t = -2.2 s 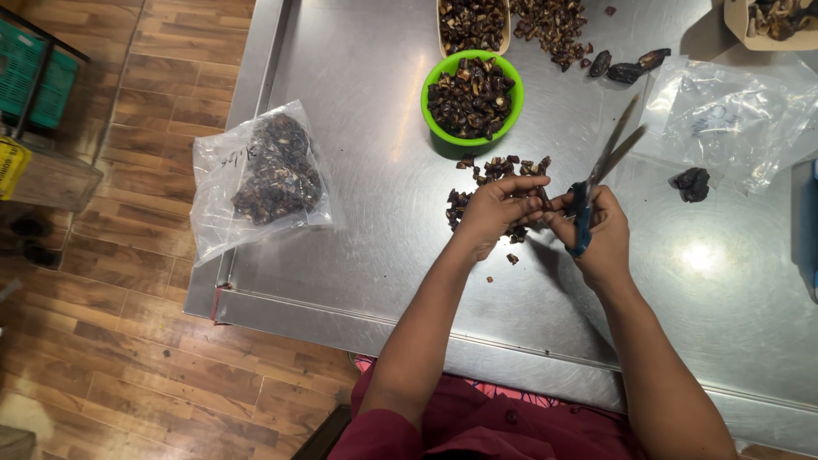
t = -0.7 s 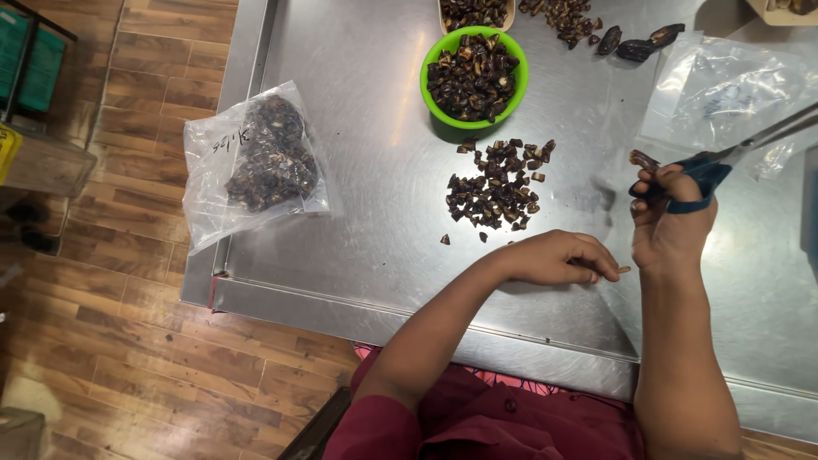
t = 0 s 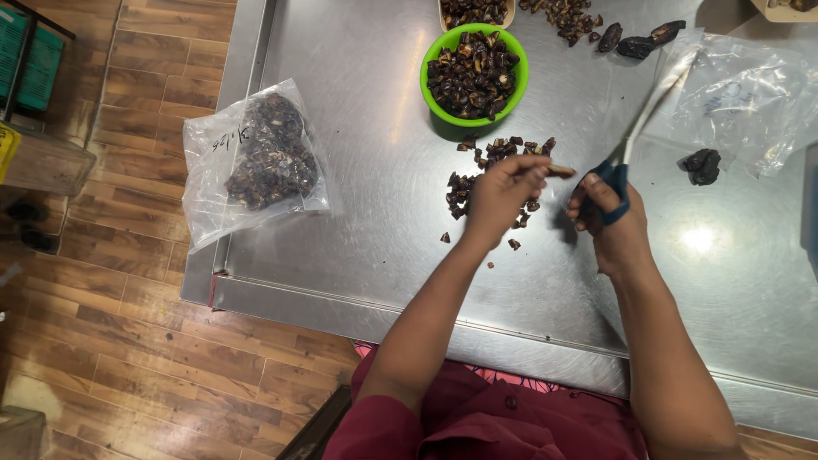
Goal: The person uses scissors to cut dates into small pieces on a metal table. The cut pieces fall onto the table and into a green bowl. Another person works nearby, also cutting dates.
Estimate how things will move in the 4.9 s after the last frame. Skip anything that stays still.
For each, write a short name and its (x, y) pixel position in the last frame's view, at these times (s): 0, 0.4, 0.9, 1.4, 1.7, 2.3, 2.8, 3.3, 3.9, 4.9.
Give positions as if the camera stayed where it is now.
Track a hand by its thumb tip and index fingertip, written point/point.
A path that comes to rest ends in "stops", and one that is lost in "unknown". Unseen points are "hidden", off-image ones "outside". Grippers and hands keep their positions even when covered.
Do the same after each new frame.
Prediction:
blue-handled scissors: (622, 156) (535, 182) (529, 183) (529, 183) (528, 184) (533, 181) (538, 180) (531, 187) (519, 195) (524, 202)
dark brown date: (557, 170) (511, 143) (514, 145) (513, 141) (509, 144) (502, 140) (506, 143) (503, 152) (497, 154) (492, 159)
left hand: (540, 174)/(548, 160) (506, 149)/(500, 133) (512, 152)/(507, 142) (509, 152)/(502, 142) (505, 150)/(499, 141) (498, 143)/(495, 131) (504, 147)/(497, 143) (511, 152)/(500, 149) (504, 162)/(504, 118) (501, 173)/(503, 124)
right hand: (585, 177)/(583, 185) (523, 213)/(544, 207) (522, 211)/(532, 211) (520, 211)/(534, 213) (515, 214)/(531, 218) (523, 217)/(544, 216) (527, 215)/(549, 206) (524, 223)/(541, 218) (527, 228)/(531, 241) (525, 241)/(538, 236)

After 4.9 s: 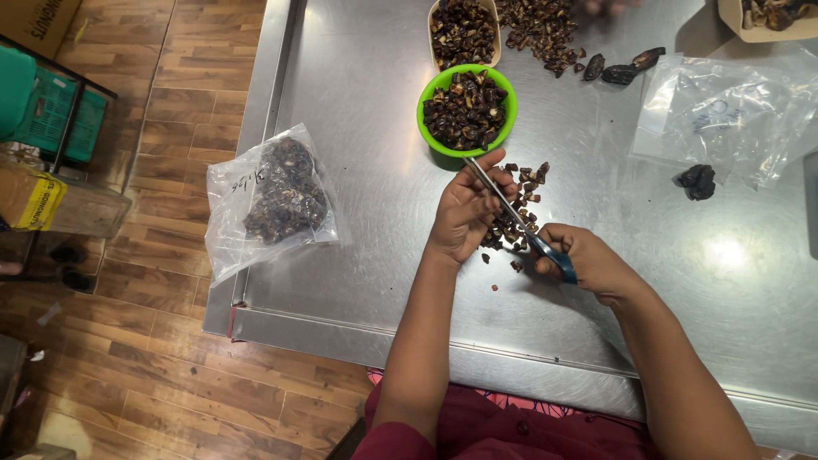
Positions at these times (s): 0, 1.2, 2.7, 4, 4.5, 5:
blue-handled scissors: (524, 227) (775, 143) (748, 140) (615, 173) (659, 161) (707, 165)
dark wrinkled date: (688, 179) (688, 179) hidden (558, 201) (553, 199) (602, 223)
dark sticky date piece: (703, 175) (703, 175) hidden (572, 205) (590, 207) (629, 191)
dark oblong date piece: (699, 190) hidden hidden hidden (596, 214) (632, 208)
left hand: (498, 201)/(498, 155) (523, 191)/(533, 180) (556, 220)/(532, 161) (559, 210)/(545, 191) (547, 209)/(552, 189) (537, 214)/(564, 188)
right hand: (526, 265)/(540, 260) (705, 174)/(779, 172) (715, 173)/(752, 175) (566, 214)/(586, 198) (599, 201)/(605, 195) (637, 190)/(646, 192)

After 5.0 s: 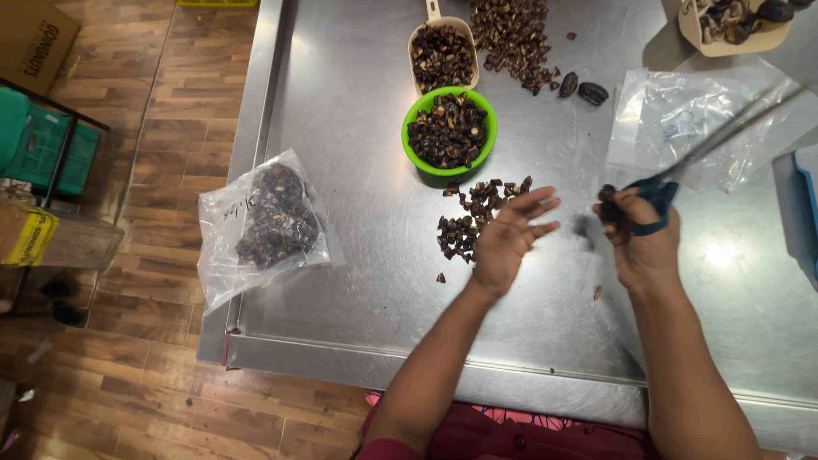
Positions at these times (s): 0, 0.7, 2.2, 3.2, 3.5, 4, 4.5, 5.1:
blue-handled scissors: (677, 169) (598, 180) (593, 190) (683, 184) (638, 179) (595, 185) (526, 206) (527, 214)
dark wrinkled date: (582, 227) (616, 212) stops
dark sticky date piece: (607, 195) (546, 211) (540, 216) (521, 210) (520, 211) (503, 195) (492, 192) (500, 198)
dark oblong date piece: (611, 212) hidden (547, 224) (607, 199) (572, 203) hidden hidden hidden
left hand: (520, 221)/(546, 195) (548, 222)/(542, 207) (535, 214)/(537, 209) (515, 209)/(520, 193) (512, 207)/(523, 198) (499, 196)/(502, 185) (491, 191)/(484, 179) (497, 193)/(491, 184)
right hand: (614, 195)/(623, 196) (552, 209)/(568, 209) (550, 209)/(560, 217) (616, 206)/(631, 201) (580, 206)/(599, 201) (596, 218)/(621, 206) (526, 244)/(549, 229) (522, 247)/(541, 246)

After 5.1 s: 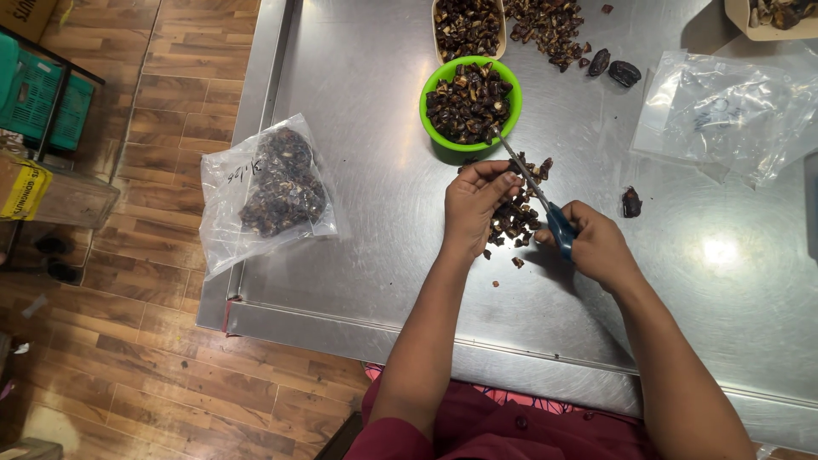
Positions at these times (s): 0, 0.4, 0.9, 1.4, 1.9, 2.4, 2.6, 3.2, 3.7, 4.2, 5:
blue-handled scissors: (542, 199) (539, 195) (537, 203) (522, 219) (568, 193) (769, 145) (772, 145) (651, 157) (644, 158) (634, 166) (549, 193)
dark sticky date piece: (514, 180) (505, 172) (510, 178) (496, 179) hidden hidden hidden hidden hidden hidden hidden
dark oblong date piece: hidden (609, 228) (609, 228) (609, 228) (609, 228) (609, 228) (605, 219) (593, 191) (586, 197) (578, 208) (507, 157)
left hand: (512, 175)/(506, 166) (499, 172)/(492, 157) (512, 176)/(503, 167) (488, 183)/(497, 144) (496, 198)/(512, 165) (582, 232)/(609, 215) (591, 248)/(633, 228) (595, 210)/(584, 182) (587, 212)/(579, 192) (574, 209)/(578, 188) (505, 167)/(495, 151)
right hand: (534, 233)/(553, 233) (530, 234)/(556, 220) (532, 238)/(553, 229) (523, 243)/(532, 255) (571, 220)/(558, 223) (737, 167)/(699, 180) (740, 164)/(700, 175) (596, 195)/(622, 180) (586, 205)/(610, 188) (584, 206)/(602, 189) (545, 233)/(564, 216)

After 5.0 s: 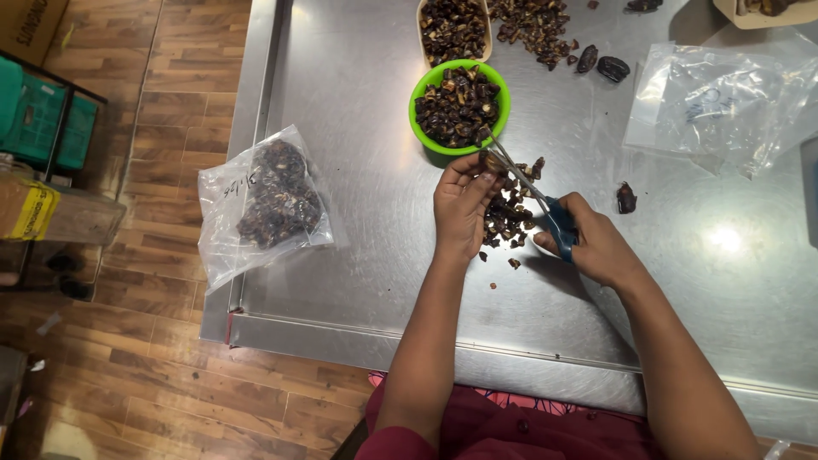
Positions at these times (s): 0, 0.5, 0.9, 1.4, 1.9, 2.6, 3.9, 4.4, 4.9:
blue-handled scissors: (538, 197) (534, 192) (535, 190) (521, 206) (519, 216) (547, 197) (530, 198) stops
left hand: (491, 173)/(481, 157) (493, 175)/(482, 161) (492, 171)/(483, 161) (476, 175)/(478, 141) (469, 170)/(479, 143) (464, 167)/(479, 144) (492, 174)/(488, 158) (503, 177)/(494, 163) (498, 170)/(485, 150)
right hand: (534, 238)/(554, 219) (531, 238)/(555, 221) (537, 230)/(560, 220) (519, 244)/(537, 235) (526, 251)/(529, 256) (536, 224)/(545, 219) (526, 237)/(542, 230) (518, 235)/(542, 225) (524, 232)/(545, 231)

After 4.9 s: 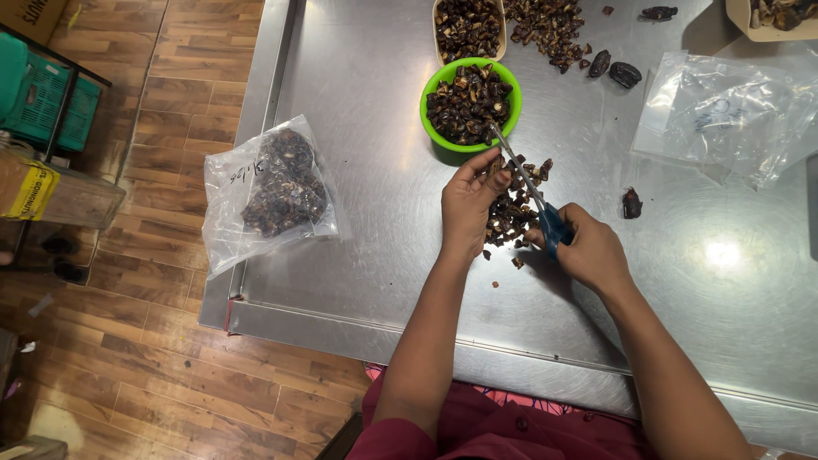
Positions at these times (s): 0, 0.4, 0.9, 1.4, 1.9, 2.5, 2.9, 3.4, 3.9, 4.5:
left hand: (508, 170)/(496, 149) (506, 175)/(498, 153) (494, 174)/(489, 161) (510, 175)/(501, 164) (503, 170)/(497, 163) (503, 171)/(498, 158) (505, 170)/(498, 157) (494, 166)/(486, 155) (500, 170)/(491, 164) (486, 177)/(489, 144)
right hand: (531, 232)/(551, 233) (535, 236)/(553, 225) (527, 236)/(550, 231) (531, 237)/(551, 232) (527, 237)/(543, 241) (530, 233)/(542, 231) (523, 234)/(541, 240) (524, 237)/(537, 233) (520, 239)/(535, 237) (536, 232)/(532, 249)

